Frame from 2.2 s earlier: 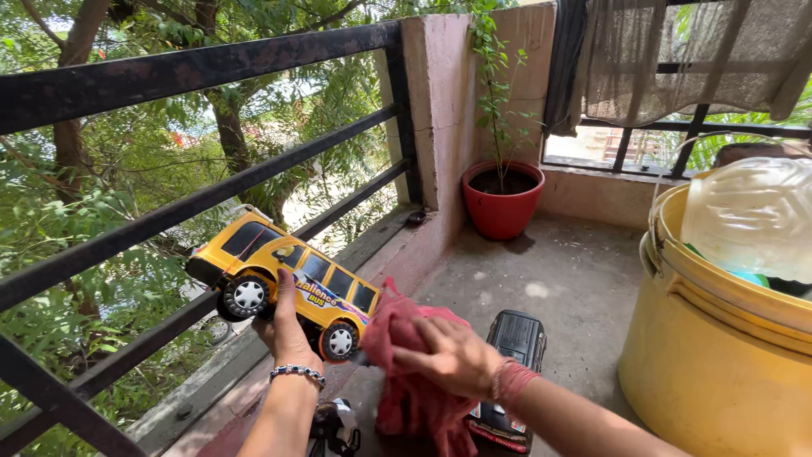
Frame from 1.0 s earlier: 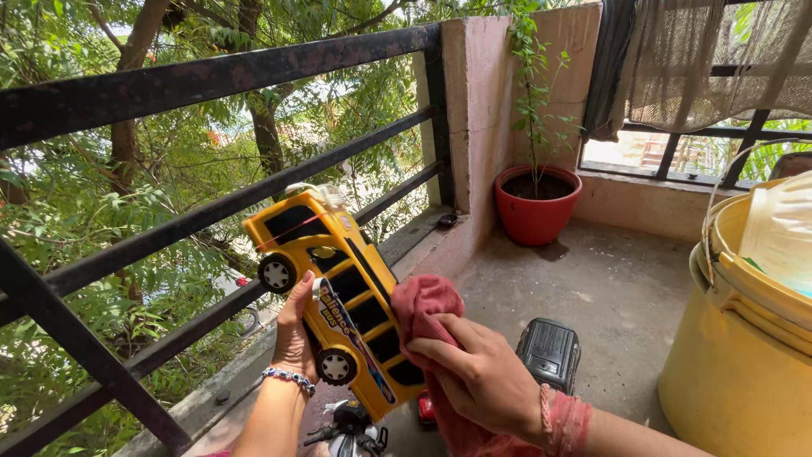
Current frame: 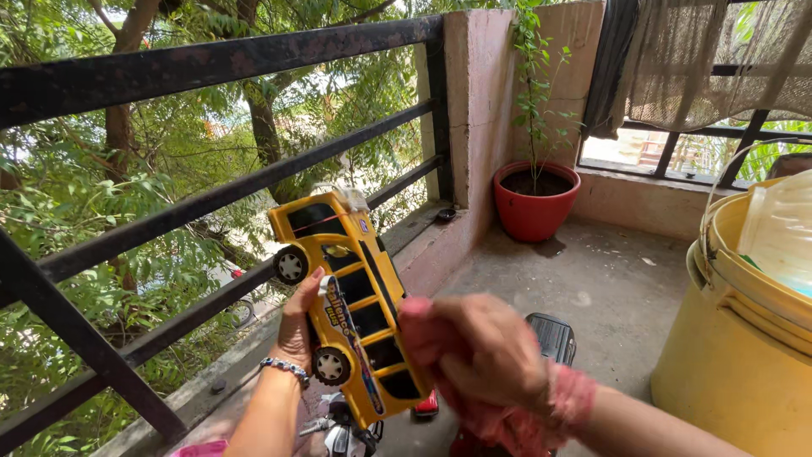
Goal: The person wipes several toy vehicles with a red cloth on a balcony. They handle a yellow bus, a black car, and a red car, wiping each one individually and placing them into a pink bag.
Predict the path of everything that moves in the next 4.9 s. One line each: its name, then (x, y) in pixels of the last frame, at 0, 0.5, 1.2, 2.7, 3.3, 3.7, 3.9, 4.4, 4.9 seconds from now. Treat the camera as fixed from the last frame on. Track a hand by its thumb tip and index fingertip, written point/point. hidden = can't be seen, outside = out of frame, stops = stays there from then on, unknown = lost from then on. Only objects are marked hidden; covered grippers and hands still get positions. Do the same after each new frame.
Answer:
yellow toy bus: (355, 308) (368, 314) (390, 326) (304, 274) (332, 264) (300, 247) (320, 262) (353, 269) (359, 285)
red cloth: (457, 368) (478, 348) (449, 341) (435, 357) (444, 336) (443, 368) (469, 358) (434, 369) (435, 306)
left hand: (319, 270)/(335, 277) (330, 270)/(351, 282) (375, 280)/(397, 282) (264, 258)/(283, 257) (286, 269)/(309, 253) (241, 250)/(274, 230) (261, 259)/(295, 242) (310, 257)/(345, 260) (349, 257)/(379, 258)
right hand: (452, 346)/(441, 310) (461, 280)/(463, 245) (442, 274)/(445, 228) (437, 331)/(423, 294) (466, 248)/(471, 217) (434, 334)/(430, 281) (467, 278)/(457, 268) (403, 293)/(442, 236) (392, 339)/(390, 300)

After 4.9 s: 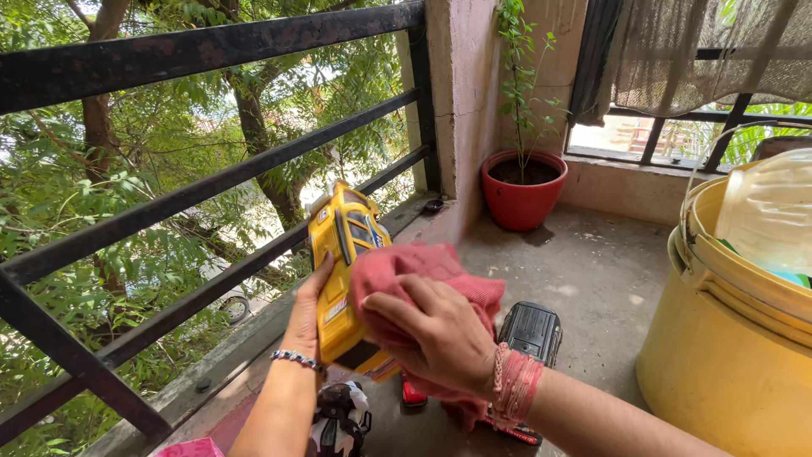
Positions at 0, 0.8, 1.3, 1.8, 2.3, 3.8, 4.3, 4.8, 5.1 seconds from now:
yellow toy bus: (343, 279) (359, 299) (317, 287) (359, 315) (376, 322) (397, 331) (373, 304) (309, 303) (346, 290)
red cloth: (419, 298) (426, 376) (447, 388) (425, 315) (460, 325) (465, 315) (454, 281) (416, 366) (417, 341)
left hand: (331, 251)/(363, 252) (348, 283)/(378, 281) (282, 283)/(314, 280) (340, 297)/(371, 299) (357, 305)/(382, 313) (410, 322)/(406, 279) (370, 276)/(363, 266) (325, 287)/(273, 289) (373, 298)/(313, 281)
right hand: (376, 334)/(371, 295) (401, 315)/(396, 280) (426, 359)/(413, 332) (423, 300)/(422, 256) (449, 264)/(450, 226) (432, 249)/(433, 215) (451, 231)/(451, 202) (410, 325)/(393, 298) (388, 320)/(384, 284)

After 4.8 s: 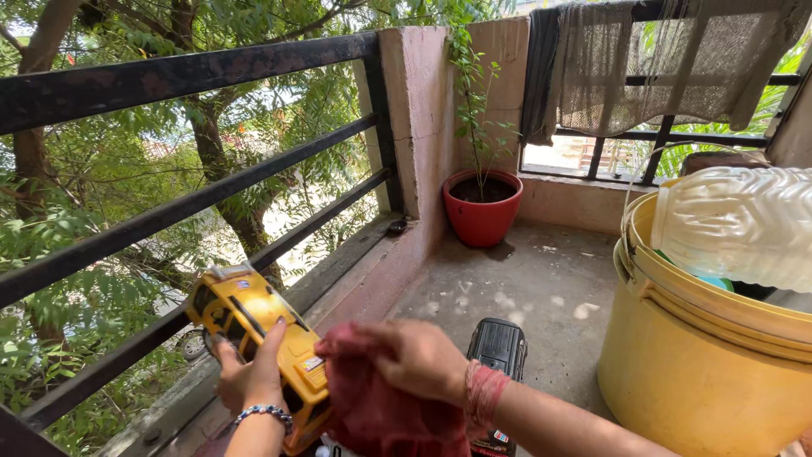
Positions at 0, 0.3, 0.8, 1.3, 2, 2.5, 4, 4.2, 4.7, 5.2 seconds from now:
yellow toy bus: (269, 340) (308, 323) (347, 345) (337, 349) (355, 362) (356, 365) (318, 337) (320, 355) (330, 372) (256, 421)
red cloth: (381, 400) (381, 373) (401, 371) (402, 372) (418, 390) (430, 377) (414, 443) (435, 455) outside outside
left hand: (285, 323)/(229, 328) (337, 330)/(273, 317) (338, 321)/(355, 318) (320, 325)/(348, 327) (339, 337)/(366, 340) (331, 341)/(361, 343) (295, 317)/(326, 316) (303, 329)/(332, 327) (321, 370)/(315, 326) outside/(182, 433)
right hand: (373, 358)/(355, 330) (351, 354)/(346, 317) (393, 298)/(390, 268) (378, 333)/(381, 297) (406, 315)/(397, 292) (428, 298)/(439, 296) (415, 412)/(404, 374) (416, 421)/(409, 390) (348, 328)/(337, 337) (274, 379)/(267, 371)

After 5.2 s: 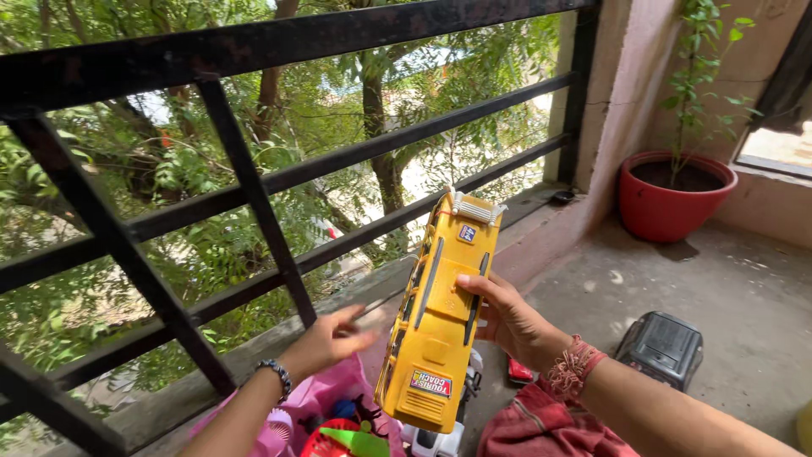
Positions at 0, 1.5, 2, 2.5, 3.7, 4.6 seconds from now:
yellow toy bus: (440, 308) (288, 442) (321, 412) (287, 421) (289, 448) outside
pink bag: (324, 413) (309, 445) (303, 454) outside outside outside
left hand: (375, 339)/(366, 307) outside (242, 345)/(245, 348) outside outside outside
right hand: (465, 278)/(449, 275) outside/(297, 368) (307, 420)/(327, 330) (264, 423)/(313, 337) outside/(307, 456) outside

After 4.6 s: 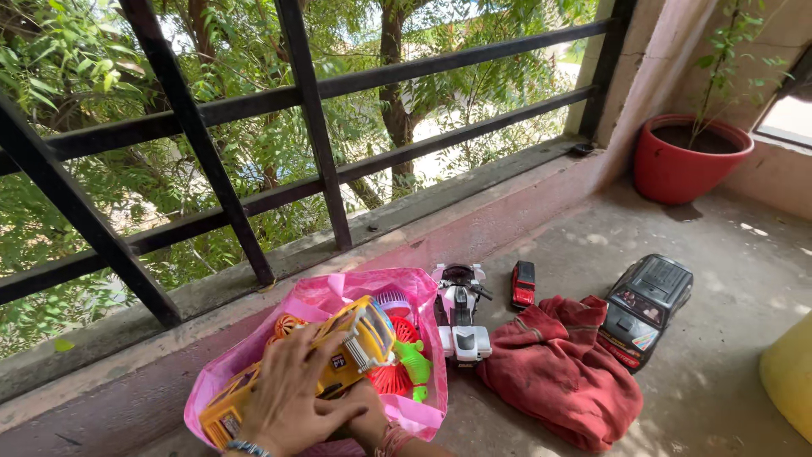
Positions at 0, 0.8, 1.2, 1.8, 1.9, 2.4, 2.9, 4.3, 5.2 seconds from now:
yellow toy bus: (304, 378) (307, 350) (298, 355) (321, 341) (330, 318) stops
black toy SUV: (643, 308) (643, 308) (643, 308) (643, 308) (643, 308) (643, 308) (643, 308) (704, 335) (677, 273)
pink bag: (336, 368) (345, 378) (341, 377) (344, 368) (343, 367) (366, 304) stops
left hand: (353, 398)/(327, 323) (331, 374)/(308, 301) (332, 381)/(312, 310) (356, 377)/(332, 282) (363, 368)/(351, 273) (411, 314)/(416, 235) (517, 296)/(524, 242) (492, 286)/(486, 251) (634, 247)/(595, 243)
right hand: (307, 412)/(309, 371) (410, 334)/(410, 333) (437, 364)/(443, 366) (420, 383)/(427, 352) (413, 361)/(418, 335) (458, 310)/(452, 280) (575, 304)/(571, 276) (698, 322)/(759, 320) (692, 272)/(682, 262)

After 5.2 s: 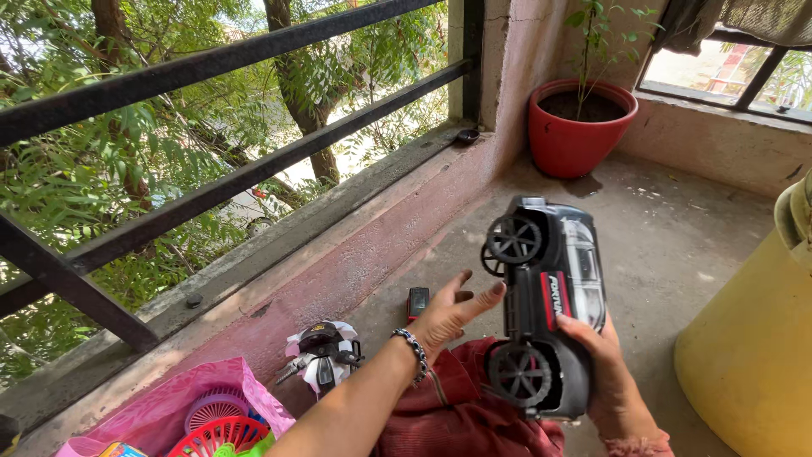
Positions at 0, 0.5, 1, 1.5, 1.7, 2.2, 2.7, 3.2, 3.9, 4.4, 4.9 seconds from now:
red cloth: (463, 409) (463, 409) (463, 409) (463, 409) (463, 409) (463, 409) (463, 409) (463, 409) (525, 303) (511, 297) (490, 288)
black toy SUV: (552, 308) (518, 310) (523, 309) (506, 300) (507, 304) (506, 302) (487, 308) (436, 292) (398, 298) (437, 324) (413, 315)
left hand: (495, 290)/(463, 271) (487, 303)/(470, 249) (490, 293)/(466, 252) (470, 265)/(502, 273) (488, 280)/(495, 254) (485, 287)/(469, 233) (473, 272)/(468, 258) (411, 261)/(434, 265) (396, 290)/(371, 246) (444, 338)/(405, 260) (430, 308)/(397, 247)
right hand: (566, 314)/(557, 290) (535, 320)/(532, 279) (532, 314)/(543, 272) (508, 305)/(565, 258) (519, 300)/(549, 255) (522, 300)/(528, 268) (518, 279)/(492, 276) (514, 303)/(523, 298) (551, 323)/(565, 294) (524, 267)/(520, 263) (468, 278)/(479, 259)

